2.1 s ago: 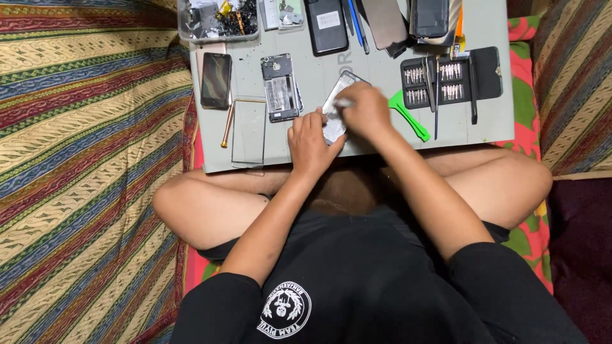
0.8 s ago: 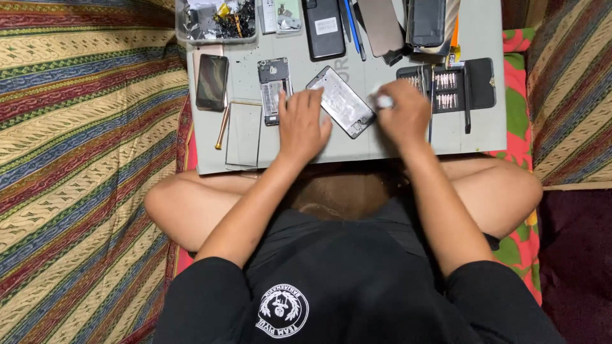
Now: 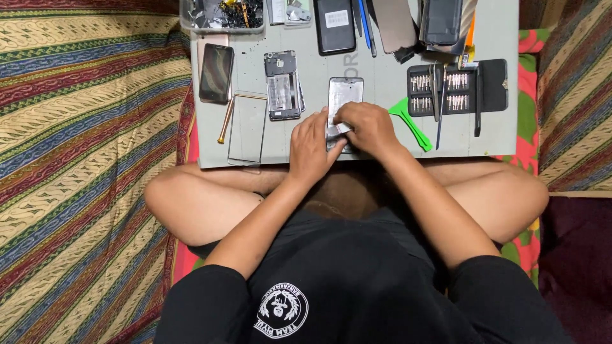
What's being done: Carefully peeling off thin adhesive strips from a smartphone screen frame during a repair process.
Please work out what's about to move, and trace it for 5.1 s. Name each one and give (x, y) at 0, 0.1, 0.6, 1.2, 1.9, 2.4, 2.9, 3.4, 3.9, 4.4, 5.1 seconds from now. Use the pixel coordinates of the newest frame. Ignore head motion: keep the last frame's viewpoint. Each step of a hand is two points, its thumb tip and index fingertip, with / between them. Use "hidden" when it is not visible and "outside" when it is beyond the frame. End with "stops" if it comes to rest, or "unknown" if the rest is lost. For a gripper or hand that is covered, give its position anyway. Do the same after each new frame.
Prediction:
crumpled white tissue: (341, 127) (335, 126) (354, 75) (423, 67) stops
flat metal pry tool: hidden hidden hidden hidden (353, 111) (348, 108) (349, 107) (350, 107) (367, 107) (369, 96) (355, 91)
left hand: (345, 142)/(326, 109) (343, 141)/(324, 108) (346, 140)/(312, 105) (350, 141)/(332, 114) (357, 152)/(333, 115) stops
right hand: (347, 122)/(337, 121) (346, 116)/(336, 119) (366, 78)/(356, 68) (433, 77)/(418, 78) (349, 104)/(347, 96) (344, 109)/(344, 93) (346, 110)/(345, 91) (347, 113)/(346, 92) (361, 104)/(360, 87) (384, 115)/(364, 78) (358, 97)/(355, 91)

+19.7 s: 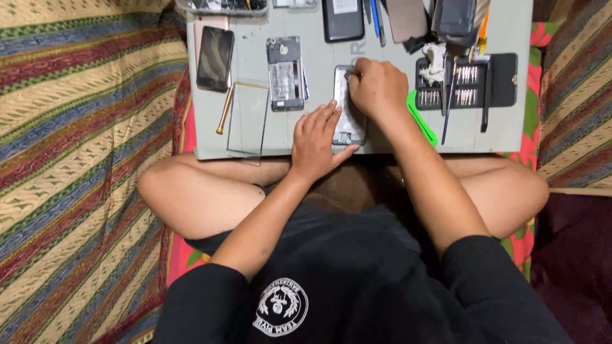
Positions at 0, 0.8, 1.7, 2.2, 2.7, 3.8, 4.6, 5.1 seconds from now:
flat metal pry tool: (351, 75) (350, 76) (348, 75) (349, 77) (349, 80) (369, 89) stops
left hand: (357, 143)/(337, 106) (357, 144)/(337, 108) (356, 144)/(336, 107) (360, 146)/(340, 109) (358, 146)/(341, 109) (359, 135)/(341, 100) (356, 95)/(344, 75) (356, 96)/(344, 72)
right hand: (358, 77)/(361, 77) (357, 78)/(360, 78) (356, 78)/(358, 77) (355, 80)/(357, 78) (354, 83)/(358, 80) (364, 90)/(367, 78) stops

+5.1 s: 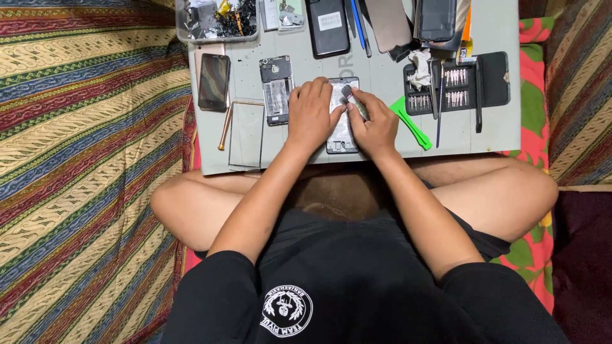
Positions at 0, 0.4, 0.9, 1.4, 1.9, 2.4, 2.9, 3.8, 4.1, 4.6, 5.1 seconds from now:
left hand: (345, 109)/(331, 87) (344, 109)/(332, 88) (344, 109)/(332, 87) (344, 108)/(332, 86) (346, 109)/(332, 86) (345, 110)/(334, 93) (344, 110)/(333, 84) (342, 107)/(329, 83) (344, 88)/(341, 81) (330, 73)/(333, 78) (343, 118)/(335, 86)

